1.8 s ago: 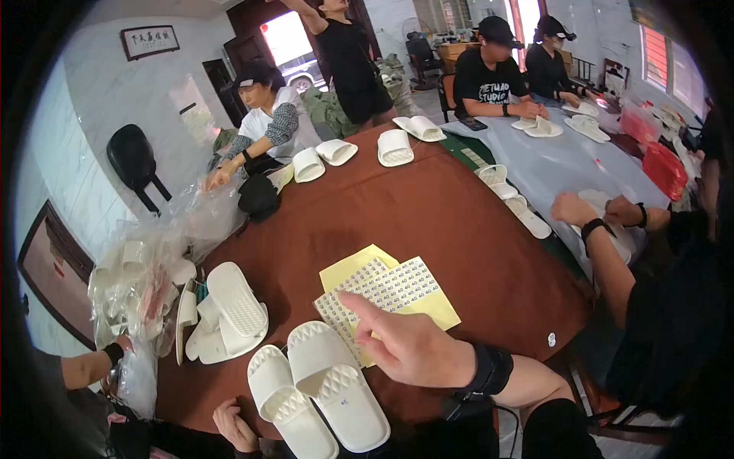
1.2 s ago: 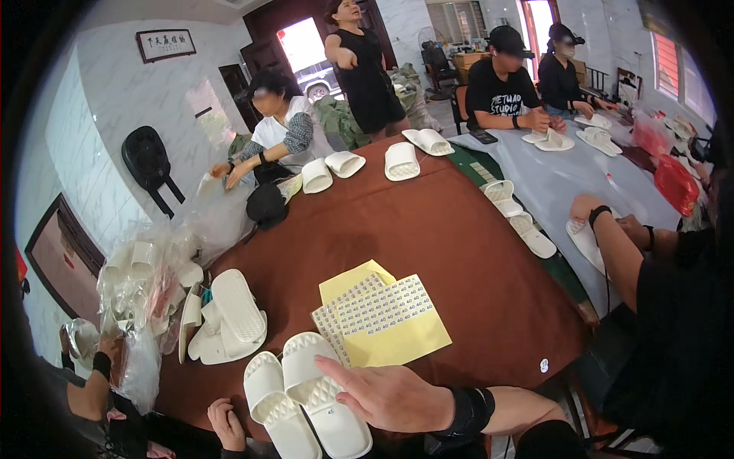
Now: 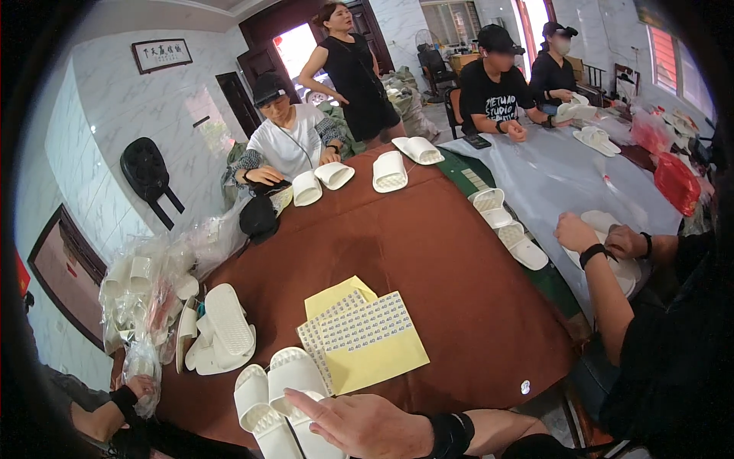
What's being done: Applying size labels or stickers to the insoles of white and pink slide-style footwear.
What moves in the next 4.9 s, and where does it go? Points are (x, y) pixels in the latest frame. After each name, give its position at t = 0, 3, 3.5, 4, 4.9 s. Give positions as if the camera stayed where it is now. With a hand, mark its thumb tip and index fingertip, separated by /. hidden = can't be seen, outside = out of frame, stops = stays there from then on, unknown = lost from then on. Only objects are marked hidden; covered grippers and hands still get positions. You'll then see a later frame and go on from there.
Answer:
left hand: (263, 398)/(262, 396) (295, 458)/(298, 457) outside outside (259, 432)/(250, 413)

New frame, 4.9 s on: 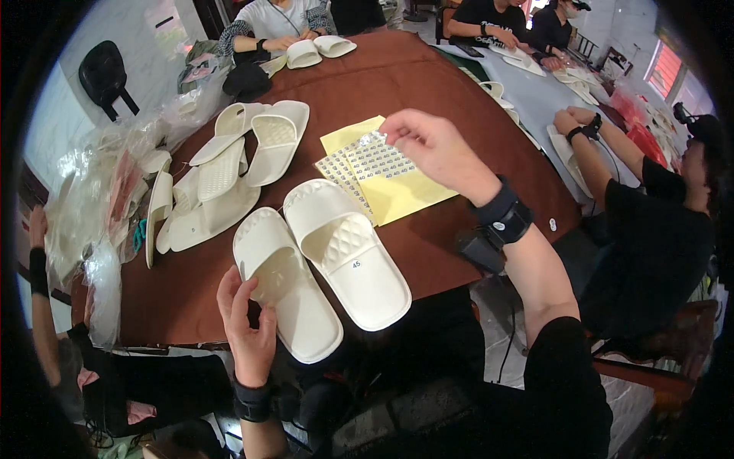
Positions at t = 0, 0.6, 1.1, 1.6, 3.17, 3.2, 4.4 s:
left hand: (266, 310)/(256, 280) (311, 313)/(305, 289) (315, 310)/(308, 286) stops
right hand: (398, 138)/(387, 129) (394, 177)/(380, 169) (396, 176)/(382, 168) (391, 177)/(379, 168) (396, 175)/(380, 165) (396, 175)/(381, 165) (389, 173)/(378, 164)

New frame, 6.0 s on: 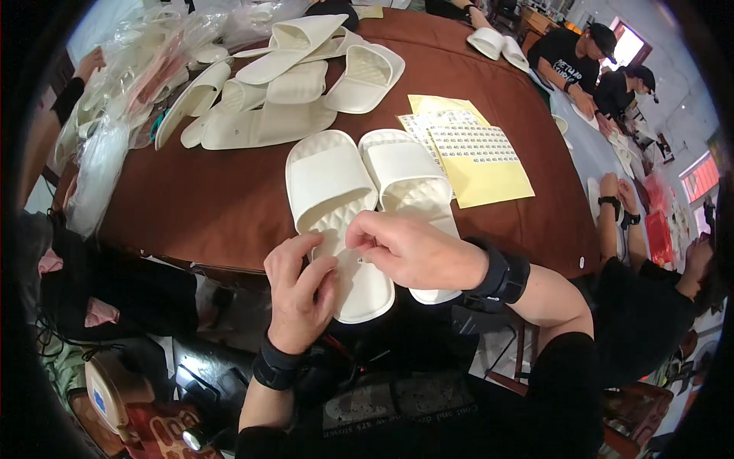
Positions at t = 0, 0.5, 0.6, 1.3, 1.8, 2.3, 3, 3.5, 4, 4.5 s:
white slide slipper, left foot: (333, 207) (333, 207) (333, 207) (333, 207) (333, 207) (333, 207) (333, 207) (338, 221) (365, 249) (437, 208)
white slide slipper, right foot: (408, 193) (408, 193) (408, 193) (408, 193) (408, 193) (408, 193) (408, 193) (409, 192) (425, 181) (498, 149)
small size 40 sticker: (360, 258) hidden hidden hidden hidden hidden (400, 278) (400, 278) (442, 278) (531, 254)
left hand: (325, 274)/(328, 259) (337, 279)/(351, 261) (337, 278)/(352, 262) (334, 278)/(355, 253) (333, 277)/(356, 256) (325, 278)/(347, 253) (289, 264)/(304, 247) (263, 197)/(270, 185) (254, 198)/(266, 197) (288, 209)/(285, 179)
right hand: (367, 250)/(361, 243) (367, 250)/(357, 243) (367, 247)/(354, 240) (359, 232)/(348, 225) (397, 219)/(382, 205) (415, 200)/(403, 191) (410, 202)/(402, 195) (365, 231)/(351, 195) (376, 240)/(392, 227) (441, 222)/(444, 198)

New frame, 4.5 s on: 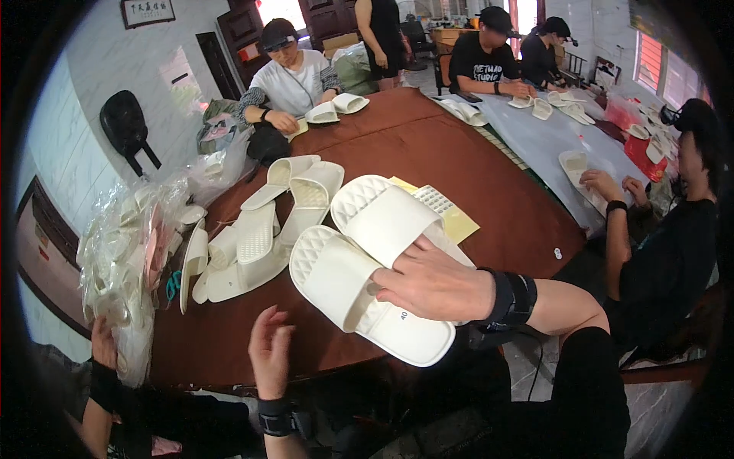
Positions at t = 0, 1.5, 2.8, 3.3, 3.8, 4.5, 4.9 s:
white slide slipper, left foot: (361, 298) (381, 309) (448, 176) stops
white slide slipper, right foot: (396, 227) (422, 247) (493, 158) (495, 164) stops
white slide slipper, right foot: (247, 275) (247, 275) (251, 272) (276, 301) (339, 339) (346, 334) (332, 336)
white slide slipper with textured sole: (255, 234) (255, 234) (255, 234) (255, 234) (255, 234) (308, 264) (274, 238)
small size 40 sticker: (404, 314) (431, 341) hidden hidden hidden hidden hidden
left hand: (284, 329)/(275, 308) (374, 335)/(316, 292) (261, 273)/(256, 263) (261, 318)/(259, 307) (339, 361)/(335, 347) (320, 305)/(327, 271) (255, 240)/(248, 239)
right hand: (384, 301)/(380, 282) (408, 300)/(394, 242) (456, 193)/(447, 176) (436, 243)/(421, 224) (410, 315)/(377, 283) (398, 325)/(369, 298) (406, 324)/(371, 299)

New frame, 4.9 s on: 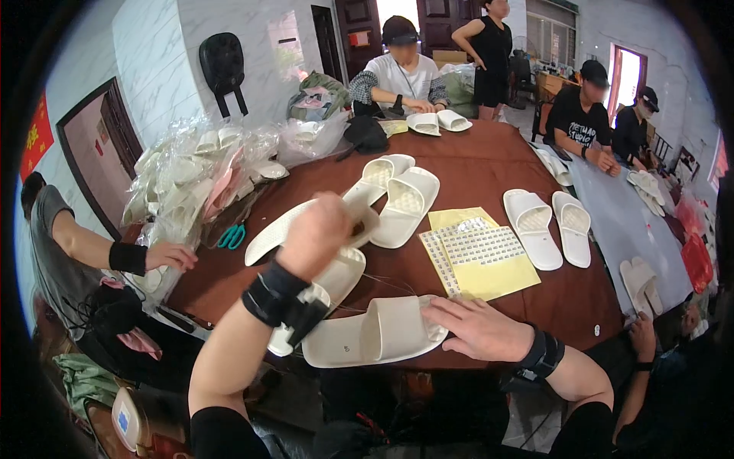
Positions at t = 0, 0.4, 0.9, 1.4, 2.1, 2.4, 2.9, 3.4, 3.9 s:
white slide slipper, right foot: (376, 333) (377, 332) (376, 331) (374, 330) (427, 313) (424, 311) (430, 298) stops
white slide slipper, left foot: (330, 287) (330, 287) (319, 297) (355, 291) (378, 292) (379, 288) (368, 291) stops
white slide slipper with textured sole: (353, 223) (289, 210) (298, 205) stops
left hand: (340, 219)/(334, 216) (255, 228)/(260, 239) (286, 304)/(284, 297) (319, 317)/(322, 300) (367, 353)/(352, 319) (392, 363)/(382, 330) (415, 380)/(412, 351) (417, 372)/(416, 350) (416, 371)/(414, 350)
right hand: (447, 346)/(428, 312) (448, 344)/(429, 310) (441, 349)/(430, 326) (427, 311)/(410, 291) (442, 265)/(425, 253) (424, 257)/(412, 239) (444, 320)/(435, 309) (446, 330)/(437, 315) (447, 330)/(439, 313)

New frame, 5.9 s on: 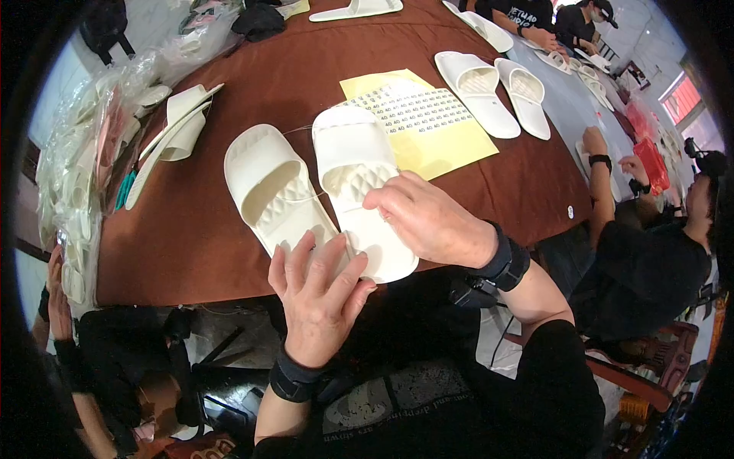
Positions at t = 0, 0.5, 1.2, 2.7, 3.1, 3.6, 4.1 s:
left hand: (366, 285)/(359, 259) (367, 283)/(363, 258) (370, 284)/(362, 259) (373, 263)/(365, 229) (374, 264)/(362, 228) (371, 259)/(364, 226) (376, 265)/(369, 227)
right hand: (388, 214)/(373, 204) (400, 209)/(389, 199) (370, 214)/(355, 203) (365, 207)/(356, 197) (355, 202)/(348, 195) (359, 203)/(345, 197) (360, 206)/(350, 200)

